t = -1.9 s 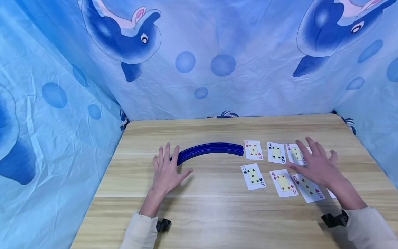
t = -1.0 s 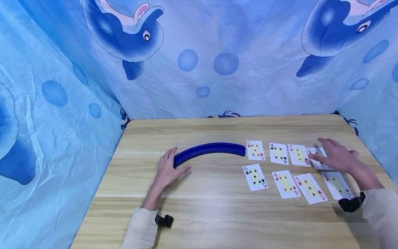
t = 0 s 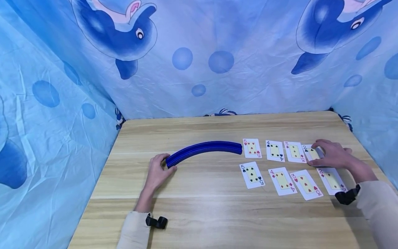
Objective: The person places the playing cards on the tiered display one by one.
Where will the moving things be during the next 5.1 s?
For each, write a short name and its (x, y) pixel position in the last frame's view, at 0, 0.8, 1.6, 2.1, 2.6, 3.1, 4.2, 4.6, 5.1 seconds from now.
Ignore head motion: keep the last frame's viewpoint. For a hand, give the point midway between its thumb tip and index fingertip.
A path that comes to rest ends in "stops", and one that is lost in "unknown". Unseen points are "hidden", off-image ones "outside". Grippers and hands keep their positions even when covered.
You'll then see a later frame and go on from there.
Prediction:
two of spades playing card: (314, 154) (314, 153) (313, 153) (314, 152) (316, 153) (322, 155) (291, 133) (267, 131) (242, 131)
right hand: (310, 157) (310, 157) (311, 157) (310, 158) (313, 150) (324, 150) (295, 127) (270, 124) (243, 125)

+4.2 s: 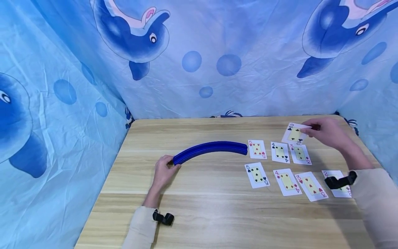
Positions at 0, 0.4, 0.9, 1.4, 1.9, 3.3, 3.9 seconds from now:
two of spades playing card: (295, 134) (273, 131) (248, 131) (226, 134) (211, 135) (180, 146) (180, 147)
right hand: (300, 129) (275, 125) (249, 126) (225, 127) (210, 129) (177, 139) (176, 141)

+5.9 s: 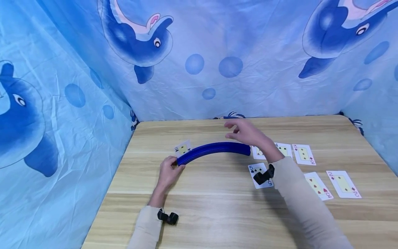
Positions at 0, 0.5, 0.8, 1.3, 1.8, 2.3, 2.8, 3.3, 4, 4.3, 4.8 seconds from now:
right hand: (222, 131) (250, 130) (271, 131) (304, 135) (327, 146) (342, 165) (343, 182) (340, 188) stops

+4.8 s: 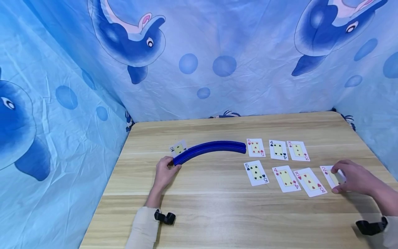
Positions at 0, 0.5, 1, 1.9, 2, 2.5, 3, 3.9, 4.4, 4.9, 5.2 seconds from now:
two of diamonds playing card: (335, 178) (336, 177) (341, 176) (348, 173) (348, 173) (334, 159) (313, 148) (273, 137) (250, 136) (230, 136) (222, 137)
right hand: (333, 184) (336, 178) (340, 178) (357, 170) (357, 168) (342, 155) (320, 144) (276, 131) (251, 130) (231, 130) (222, 132)

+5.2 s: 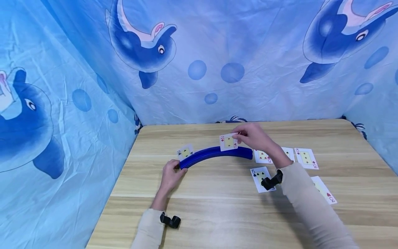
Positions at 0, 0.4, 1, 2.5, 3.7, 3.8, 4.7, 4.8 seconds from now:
two of diamonds playing card: (229, 142) (218, 142) (203, 146) (188, 159) stops
right hand: (229, 136) (217, 136) (202, 140) (187, 153) (223, 138) (229, 137) (279, 136) (283, 136)

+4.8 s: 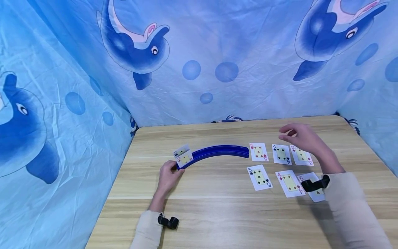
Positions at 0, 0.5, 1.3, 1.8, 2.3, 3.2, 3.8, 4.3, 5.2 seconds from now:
three of diamonds playing card: (302, 156) (302, 156) (302, 156) (299, 155) (299, 155) (302, 154) (306, 151) (308, 152) (300, 144)
right hand: (278, 135) (290, 140) (295, 155) (294, 158) (295, 159) (298, 153) (304, 150) (311, 148) (306, 139)

